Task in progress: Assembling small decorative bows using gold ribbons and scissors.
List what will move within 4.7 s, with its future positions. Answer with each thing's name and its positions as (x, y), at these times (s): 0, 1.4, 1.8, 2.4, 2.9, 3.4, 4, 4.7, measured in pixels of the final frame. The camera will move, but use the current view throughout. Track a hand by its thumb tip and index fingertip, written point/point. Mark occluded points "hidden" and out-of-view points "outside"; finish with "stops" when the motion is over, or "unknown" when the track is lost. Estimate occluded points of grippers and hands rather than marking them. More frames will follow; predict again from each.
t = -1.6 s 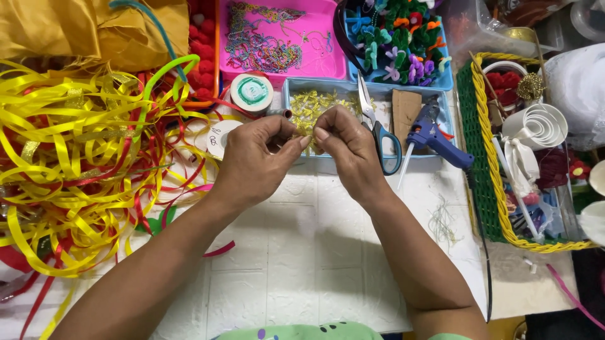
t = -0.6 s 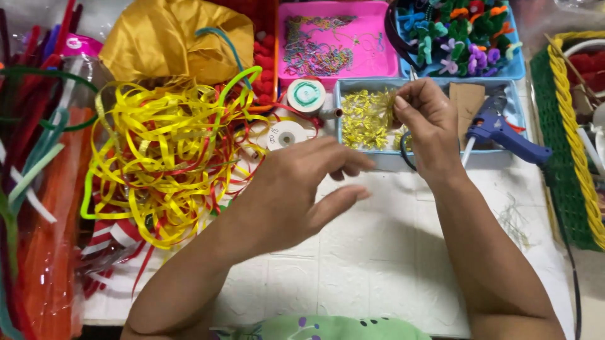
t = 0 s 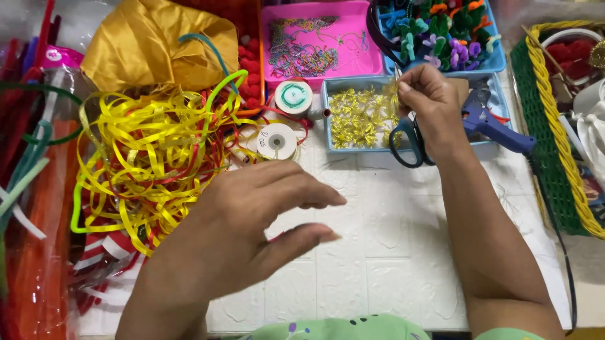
white spool of gold ribbon: (277, 143) (283, 140) (280, 128) (318, 111) (342, 97) (342, 90) (322, 108) (298, 132)
thin gold ribbon strip: hidden hidden hidden hidden hidden (273, 186) (284, 125) (257, 83)
left hand: (336, 233)/(338, 206) (293, 142)/(284, 119) (288, 146)/(281, 104) (291, 147)/(296, 72) (321, 166)/(333, 138) (265, 226)/(266, 228) (291, 153)/(306, 152) (278, 104)/(285, 104)
right hand: (401, 85)/(402, 90) (308, 141)/(303, 137) (318, 126)/(311, 118) (335, 113)/(319, 88) (367, 100)/(351, 66) (357, 100)/(346, 68) (292, 142)/(289, 112) (336, 126)/(326, 98)

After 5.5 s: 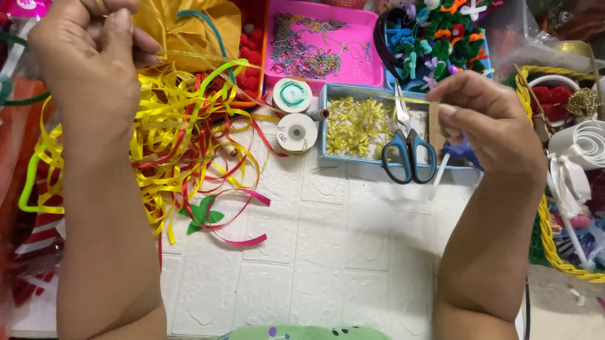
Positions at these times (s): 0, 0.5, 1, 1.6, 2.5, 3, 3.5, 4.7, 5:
thin gold ribbon strip: (416, 101) (417, 108) (397, 123) (380, 110) (337, 142) (338, 132) (366, 122) (326, 88) (369, 60)
left hand: (123, 10)/(134, 8) (270, 159)/(249, 150) (249, 155)/(255, 153) (270, 154)/(270, 153) (326, 152)/(316, 145) (324, 150)/(327, 153) (347, 146)/(354, 132) (318, 136)/(320, 136) (303, 122)/(324, 108)
right hand: (441, 108)/(431, 100) (438, 111)/(424, 103) (410, 121)/(393, 120) (389, 113)/(376, 100) (345, 143)/(325, 135) (362, 131)/(340, 125) (449, 100)/(395, 100) (330, 98)/(319, 107) (367, 89)/(357, 98)

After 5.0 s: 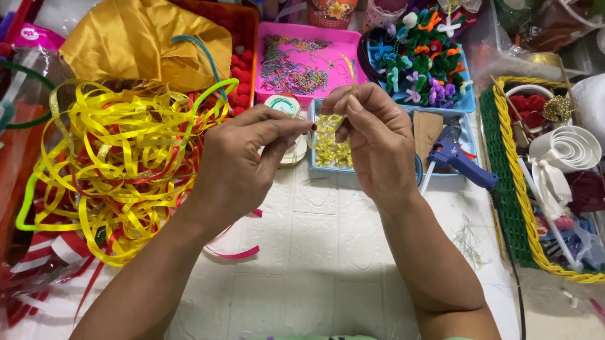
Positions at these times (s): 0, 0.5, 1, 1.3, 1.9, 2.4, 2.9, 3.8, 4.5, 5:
thin gold ribbon strip: (350, 77) (295, 129) (289, 123) (286, 102) (310, 124) (310, 130) (305, 125) (293, 126) stops
left hand: (292, 135)/(310, 122) (284, 112)/(284, 109) (273, 99)/(274, 97) (278, 109)/(272, 98) (313, 136)/(303, 115) (314, 140)/(304, 98) (310, 135)/(297, 91) (298, 121)/(281, 79) (295, 118)/(276, 78) (290, 114)/(277, 80)
right hand: (350, 103)/(340, 111) (301, 134)/(307, 142) (293, 141)/(296, 149) (294, 143)/(294, 149) (318, 125)/(321, 127) (315, 127)/(318, 131) (319, 121)/(315, 124) (292, 141)/(299, 148) (290, 143)/(291, 143) (296, 141)/(302, 147)

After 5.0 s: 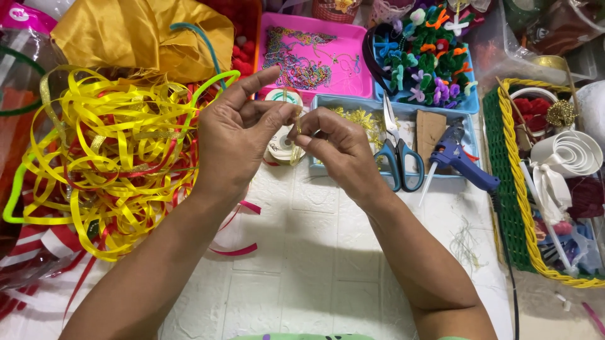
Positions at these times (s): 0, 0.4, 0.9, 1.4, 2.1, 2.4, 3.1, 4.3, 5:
thin gold ribbon strip: (291, 118) (326, 105) (321, 121) (315, 130) (315, 123) (308, 132) (304, 129) (321, 113) (317, 130)
short gold ribbon offcut: (295, 151) (306, 178) (310, 201) stops
left hand: (293, 108)/(280, 72) (300, 178)/(305, 174) (309, 133)/(321, 125) (311, 127)/(313, 126) (311, 129)/(317, 120) (308, 125)/(309, 124) (306, 118)/(302, 115) (317, 131)/(317, 129) (319, 139)/(318, 137)
right hand: (298, 136)/(304, 143) (328, 122)/(325, 128) (323, 141)/(325, 149) (316, 136)/(322, 141) (313, 129)/(322, 136) (311, 133)/(316, 136) (304, 132)/(301, 133) (327, 116)/(321, 115) (326, 118)/(320, 114)

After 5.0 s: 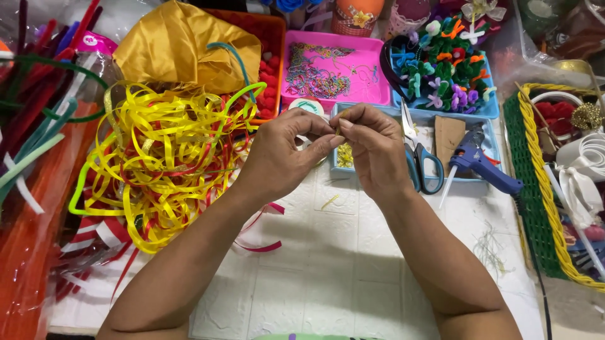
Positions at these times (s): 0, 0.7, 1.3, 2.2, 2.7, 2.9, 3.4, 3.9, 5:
thin gold ribbon strip: (336, 131) (343, 115) (350, 121) (349, 112) (330, 130) (327, 132) (328, 127) (330, 126) (333, 122)
left hand: (338, 139)/(337, 138) (338, 125)/(341, 130) (342, 116)/(347, 129) (345, 121)/(344, 125) (337, 121)/(334, 130) (339, 121)/(336, 131) (333, 100)/(343, 102) (334, 110)/(341, 105) (341, 109)/(339, 104)
right hand: (344, 121)/(339, 118) (349, 109)/(347, 106) (359, 106)/(359, 104) (352, 111)/(351, 109) (349, 111)/(336, 104) (351, 109)/(346, 111) (357, 105)/(355, 110) (348, 112)/(347, 119) (341, 113)/(337, 109)

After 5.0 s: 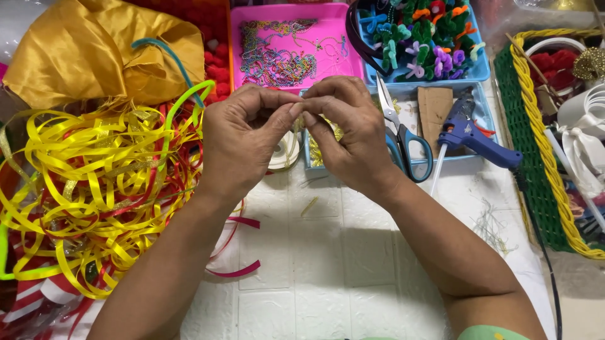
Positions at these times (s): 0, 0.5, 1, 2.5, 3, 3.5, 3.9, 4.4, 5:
left hand: (302, 107)/(300, 100) (298, 104)/(297, 103) (296, 109)/(297, 105) (305, 129)/(301, 140) (300, 118)/(304, 114) (307, 133)/(308, 114) (308, 130)/(308, 114) (307, 122)/(301, 114) (293, 108)/(289, 100)
right hand: (303, 111)/(298, 107) (301, 119)/(296, 115) (292, 128)/(283, 125) (313, 119)/(298, 108) (319, 110)/(307, 110) (309, 118)/(306, 119) (303, 122)/(305, 120) (300, 119)/(294, 110) (287, 135)/(286, 110)

